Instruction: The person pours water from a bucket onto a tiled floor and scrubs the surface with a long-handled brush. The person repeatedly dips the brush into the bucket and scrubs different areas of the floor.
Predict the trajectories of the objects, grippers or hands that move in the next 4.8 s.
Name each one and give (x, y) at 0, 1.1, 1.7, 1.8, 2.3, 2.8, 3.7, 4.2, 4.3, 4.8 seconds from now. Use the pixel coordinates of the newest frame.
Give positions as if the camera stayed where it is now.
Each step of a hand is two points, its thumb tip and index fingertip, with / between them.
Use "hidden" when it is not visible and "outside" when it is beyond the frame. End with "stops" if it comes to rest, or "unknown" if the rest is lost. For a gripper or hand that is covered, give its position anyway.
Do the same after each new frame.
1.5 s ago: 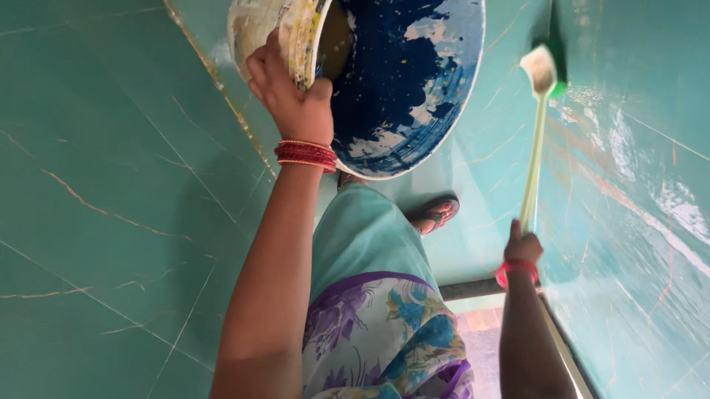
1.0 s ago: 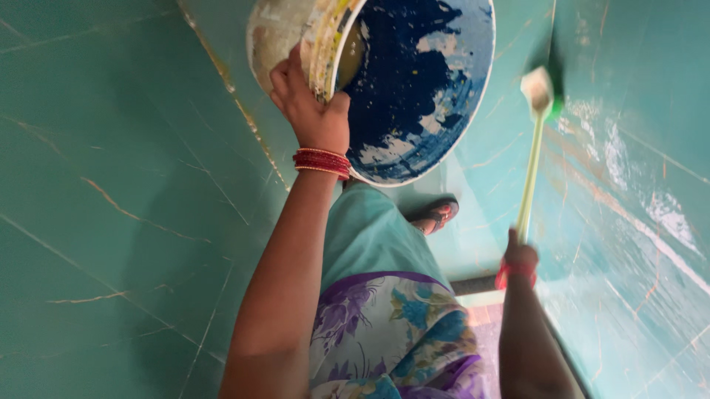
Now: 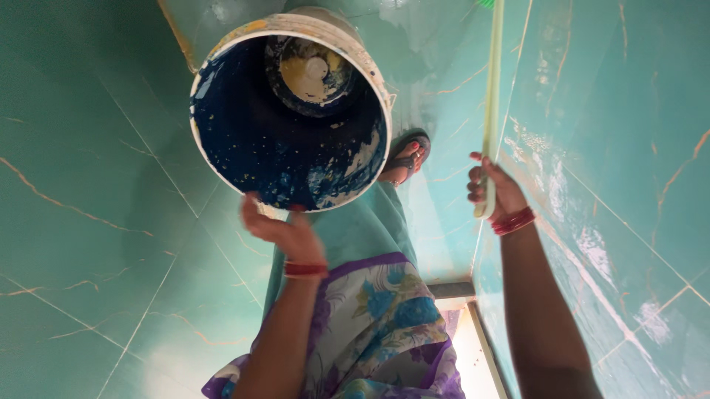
long-handled brush with green bristles: (494, 89) (523, 72) (496, 111) (490, 128) (494, 146) (498, 124) (489, 165) (494, 221) (495, 166) (496, 191)
left hand: (295, 203)/(257, 198) (526, 85)/(524, 109) (499, 136)/(503, 159) (494, 166)/(495, 189) (493, 184)/(491, 207) (498, 155)/(496, 176) (495, 200)/(495, 215) (502, 243)/(504, 262) (502, 192)/(505, 208) (501, 208)/(501, 222)
right hand: (487, 161)/(475, 160) (481, 167)/(479, 165) (467, 206)/(466, 203) (462, 233)/(461, 232) (456, 243)/(454, 240) (463, 235)/(463, 228) (472, 274)/(476, 274) (473, 316)/(476, 307) (478, 267)/(483, 267) (473, 277)/(477, 273)

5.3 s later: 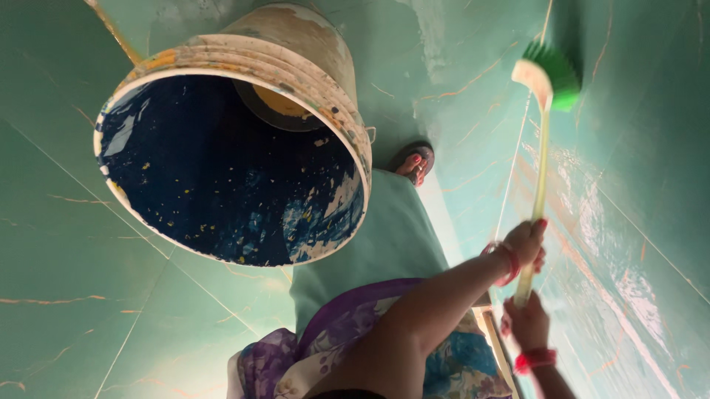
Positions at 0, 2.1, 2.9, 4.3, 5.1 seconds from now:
paint-stained bucket with blue interior: (237, 142) (237, 142) (237, 142) (237, 142) outside
long-handled brush with green bristles: (541, 183) (623, 124) (628, 52) (539, 66) (353, 20)
left hand: (546, 217)/(545, 235) (598, 197)/(590, 221) (588, 149)/(568, 186) (268, 90)/(274, 77) outside
right hand: (504, 296)/(508, 293) (513, 292)/(521, 289) (500, 253)/(505, 255) (490, 281)/(488, 280) (440, 259)/(435, 228)

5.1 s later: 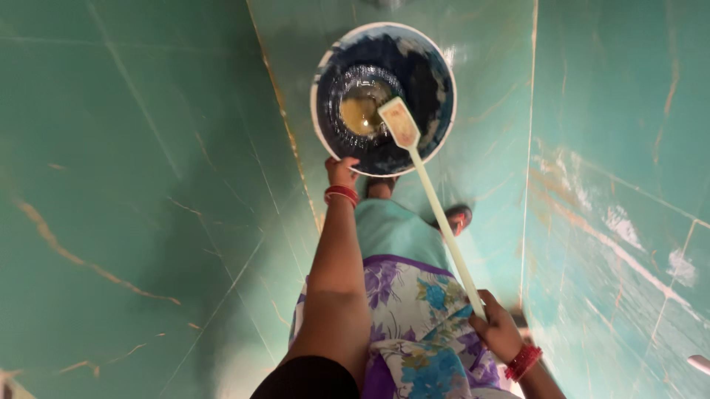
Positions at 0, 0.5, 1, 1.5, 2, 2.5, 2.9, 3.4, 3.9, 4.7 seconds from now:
paint-stained bucket with blue interior: (383, 100) (413, 168) (545, 285) (559, 262) (581, 276) (555, 245) (526, 152) (524, 172) (539, 193) (562, 259)
long-handled brush with green bristles: (435, 205) (467, 241) (448, 210) (499, 250) (527, 351) (588, 277) (568, 341) (574, 294) (600, 326) (625, 393)
left hand: (353, 161)/(339, 158) (367, 175)/(336, 166) (429, 207)/(387, 173) (430, 184)/(389, 165) (434, 197)/(399, 169) (424, 176)/(386, 150) (400, 113)/(368, 106) (407, 119)/(381, 115) (426, 132)/(382, 110) (444, 180)/(413, 168)
right hand: (470, 320)/(465, 304) (503, 317)/(495, 313) (464, 253)/(468, 268) (505, 348)/(511, 338) outside (526, 346)/(527, 351) outside (506, 349)/(506, 351) (515, 383)/(515, 386) outside

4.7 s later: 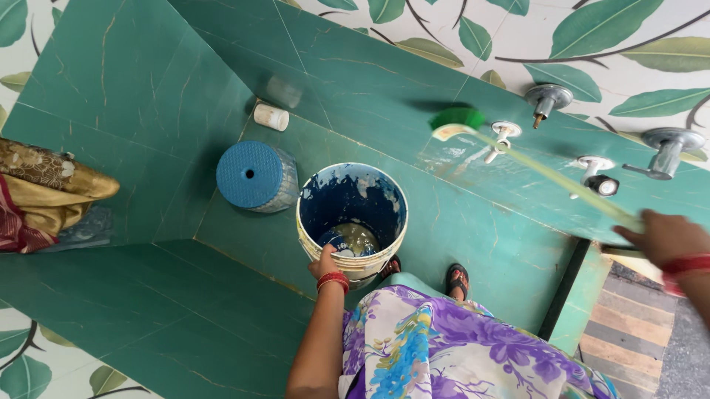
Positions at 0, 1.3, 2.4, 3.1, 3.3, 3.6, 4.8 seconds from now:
paint-stained bucket with blue interior: (352, 222) (343, 219) (323, 225) (345, 206) (353, 209) (368, 212) (377, 197)
long-handled brush with green bristles: (546, 172) (584, 227) (514, 185) (516, 208) (477, 232) (411, 231) (556, 203)
left hand: (331, 245)/(325, 256) (323, 247)/(315, 256) (306, 256)/(310, 263) (324, 240)/(310, 243) (340, 236)/(324, 242) (352, 238)/(333, 244) (358, 217)/(344, 228)
right hand: (609, 230)/(638, 232) (612, 300)/(633, 324) (541, 236)/(563, 249) (574, 271)/(594, 295) (549, 269)/(563, 285) (442, 236)/(445, 247) (620, 284)/(635, 261)

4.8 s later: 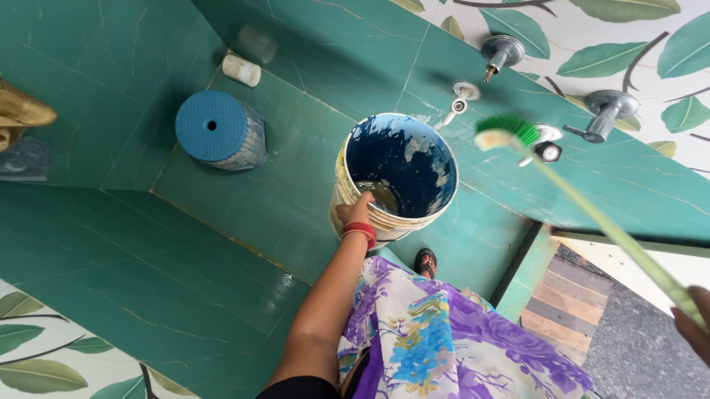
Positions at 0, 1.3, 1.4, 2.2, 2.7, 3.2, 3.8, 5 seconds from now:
paint-stained bucket with blue interior: (394, 177) (379, 191) (374, 191) (370, 190) (373, 191) (367, 195) (368, 181) (400, 194)
long-handled brush with green bristles: (593, 213) (552, 162) (555, 168) (608, 209) (603, 220) (543, 182) (563, 176) (584, 266)
left hand: (371, 195)/(352, 205) (363, 210)/(350, 220) (360, 212)/(343, 225) (354, 216)/(343, 228) (353, 216)/(344, 227) (347, 220)/(344, 229) (344, 206)/(338, 217) (376, 213)/(360, 216)
right hand: (652, 308)/(670, 286) (601, 222)/(614, 221) (596, 227)/(608, 226) (640, 282)/(653, 287) (632, 289)/(645, 307) (585, 256)/(599, 265) (603, 251)/(615, 261) (633, 338)/(618, 339)

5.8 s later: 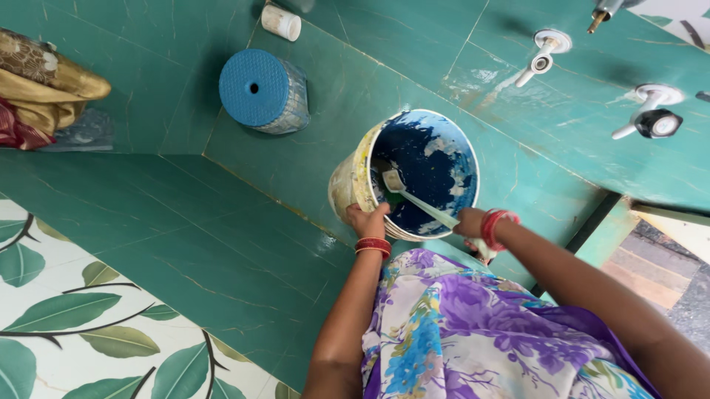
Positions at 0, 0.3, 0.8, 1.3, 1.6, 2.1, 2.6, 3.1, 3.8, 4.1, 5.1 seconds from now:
paint-stained bucket with blue interior: (406, 175) (393, 180) (395, 179) (392, 173) (376, 184) (346, 169) (362, 165) (356, 159) (359, 163) (359, 170) (356, 165)
long-handled brush with green bristles: (430, 209) (421, 207) (423, 197) (513, 203) (574, 184) (626, 174) (557, 149) (478, 114) (481, 139) (438, 188) (547, 119)
left hand: (386, 205)/(364, 204) (395, 216)/(366, 211) (388, 206)/(359, 204) (378, 201)/(359, 207) (364, 219)/(360, 222) (368, 217)/(362, 224) (357, 204)/(348, 216) (348, 174)/(328, 183) (352, 179)/(328, 181) (355, 182)/(331, 181) (345, 177)/(324, 180)
right hand: (454, 229)/(455, 230) (453, 236)/(459, 232) (453, 226)/(465, 228) (565, 282)/(569, 267) (603, 275)/(613, 260) (653, 283)/(660, 275) (600, 260)/(607, 253) (532, 206)/(541, 206) (539, 207)/(546, 213) (485, 204)/(491, 215) (599, 216)/(598, 196)

